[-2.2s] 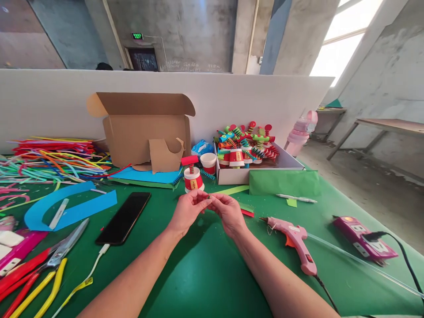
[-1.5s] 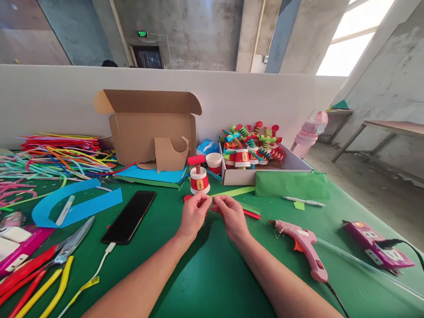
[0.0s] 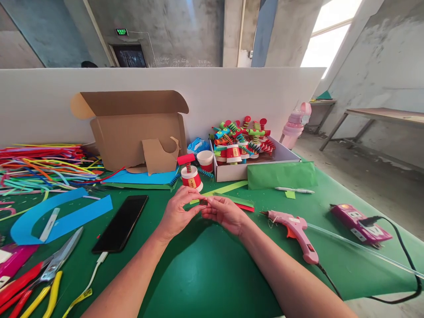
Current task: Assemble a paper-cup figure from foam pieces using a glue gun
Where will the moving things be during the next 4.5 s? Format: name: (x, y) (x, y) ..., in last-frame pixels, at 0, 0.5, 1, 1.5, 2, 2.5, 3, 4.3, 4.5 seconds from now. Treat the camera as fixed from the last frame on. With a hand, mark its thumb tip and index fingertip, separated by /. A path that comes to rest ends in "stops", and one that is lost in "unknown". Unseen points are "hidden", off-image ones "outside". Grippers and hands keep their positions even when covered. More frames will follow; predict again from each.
red and green folded paper spring: (204, 201) (204, 201) (200, 200) (181, 149) (183, 153) (210, 193) (204, 199) stops
left hand: (206, 204)/(206, 199) (205, 203)/(203, 193) (204, 202)/(202, 199) (185, 148)/(184, 144) (185, 153)/(186, 150) (212, 195)/(214, 191) (207, 200)/(208, 195) (201, 198)/(200, 195) (202, 200)/(202, 193)
right hand: (207, 195)/(203, 201) (208, 198)/(205, 200) (205, 198)/(203, 203) (206, 194)/(203, 201) (205, 194)/(203, 201) (218, 191)/(209, 190) (212, 192)/(205, 198) (208, 199)/(208, 193) (206, 201)/(207, 194)

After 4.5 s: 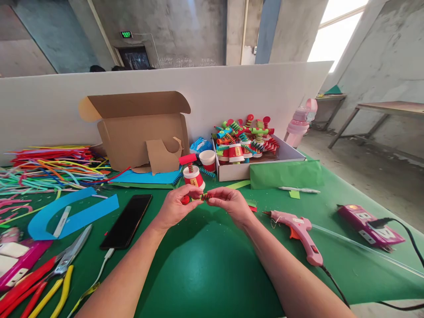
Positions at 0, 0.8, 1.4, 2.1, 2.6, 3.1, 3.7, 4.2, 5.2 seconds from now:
red and green folded paper spring: (205, 197) (200, 196) (200, 196) (203, 201) (201, 205) (203, 199) (201, 196) (198, 196) (202, 207)
left hand: (204, 200)/(204, 193) (202, 198)/(202, 195) (202, 198)/(202, 195) (200, 201)/(204, 198) (202, 212)/(206, 198) (202, 199)/(202, 193) (206, 199)/(204, 192) (205, 199)/(203, 194) (209, 215)/(207, 207)
right hand: (207, 201)/(208, 194) (208, 200)/(209, 193) (208, 199)/(209, 194) (208, 192)/(205, 202) (205, 200)/(205, 204) (207, 194)/(207, 198) (202, 203)/(206, 200) (202, 203)/(206, 200) (299, 238)/(307, 242)

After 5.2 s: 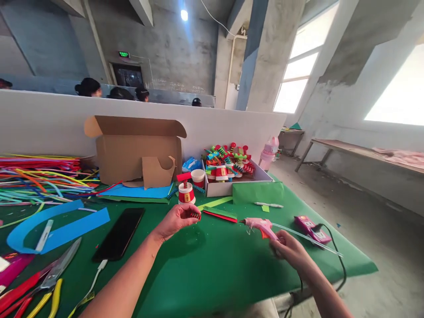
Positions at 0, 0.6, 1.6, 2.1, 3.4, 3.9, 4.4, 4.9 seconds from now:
red and green folded paper spring: (195, 215) (189, 207) (198, 223) (173, 217) (158, 218) stops
pink hot glue gun: (264, 228) (225, 211) (268, 217) (274, 224) stops
small light green paper piece: (266, 208) (266, 208) (266, 208) (266, 208) (266, 208) (266, 208) (263, 203) (200, 210)
left hand: (201, 220)/(199, 214) (191, 209)/(190, 205) (201, 225)/(201, 225) (175, 219)/(176, 219) (267, 262)/(262, 261) (258, 201)/(259, 205) (258, 203)/(258, 207) (204, 210)/(201, 216)
right hand: (264, 237)/(270, 240) (225, 214)/(215, 223) (264, 221)/(270, 232) (275, 220)/(280, 227) unknown

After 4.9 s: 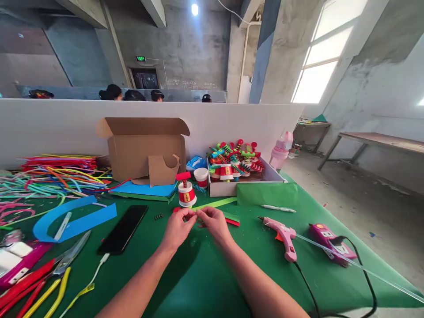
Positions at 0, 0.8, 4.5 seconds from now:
small light green paper piece: (196, 212) (194, 214) outside
left hand: (200, 213)/(198, 218) (193, 213)/(191, 223) unknown
right hand: (195, 209)/(199, 213) (195, 211)/(196, 216) outside

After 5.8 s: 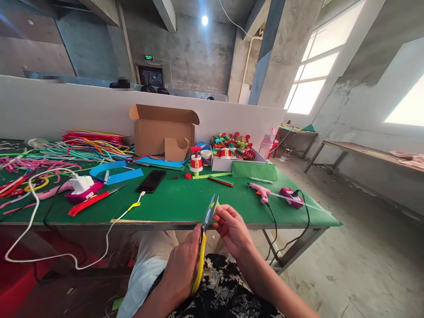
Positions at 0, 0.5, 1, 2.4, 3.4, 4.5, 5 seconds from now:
small light green paper piece: (214, 204) (215, 205) (214, 207) (213, 210) (202, 222) (217, 208) (221, 207)
scissors with yellow and red handles: (203, 230) (201, 233) (199, 234) (195, 239) (187, 206) (199, 234) (208, 229)
left hand: (200, 249)/(202, 225) (196, 250)/(201, 227) (193, 254)/(202, 229) (188, 258)/(198, 237) (201, 221)/(193, 206) (192, 248)/(199, 224) (203, 243)/(208, 220)
right hand: (217, 206)/(219, 211) (217, 207)/(217, 211) (217, 208)/(217, 211) (217, 209)/(216, 211) (212, 209)/(207, 215) (216, 210)/(218, 211) (219, 207)/(221, 210)

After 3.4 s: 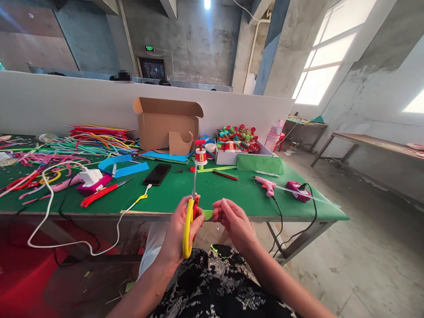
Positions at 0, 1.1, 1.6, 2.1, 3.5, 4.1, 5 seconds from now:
small light green paper piece: (208, 215) (223, 201) (227, 200) (226, 200) (222, 206) stops
scissors with yellow and red handles: (193, 199) (206, 225) (214, 222) (213, 222) (204, 229) (198, 231) (203, 230)
left hand: (207, 213)/(199, 199) (199, 239)/(205, 217) (209, 235)/(214, 213) (210, 235)/(214, 214) (194, 243)/(204, 222) (193, 245)/(201, 222) (197, 248)/(205, 221)
right hand: (219, 202)/(213, 208) (223, 202)/(224, 204) (225, 200)/(227, 203) (226, 201)/(226, 204) (224, 206)/(224, 208) (221, 207)/(222, 211) (220, 210)/(219, 215)

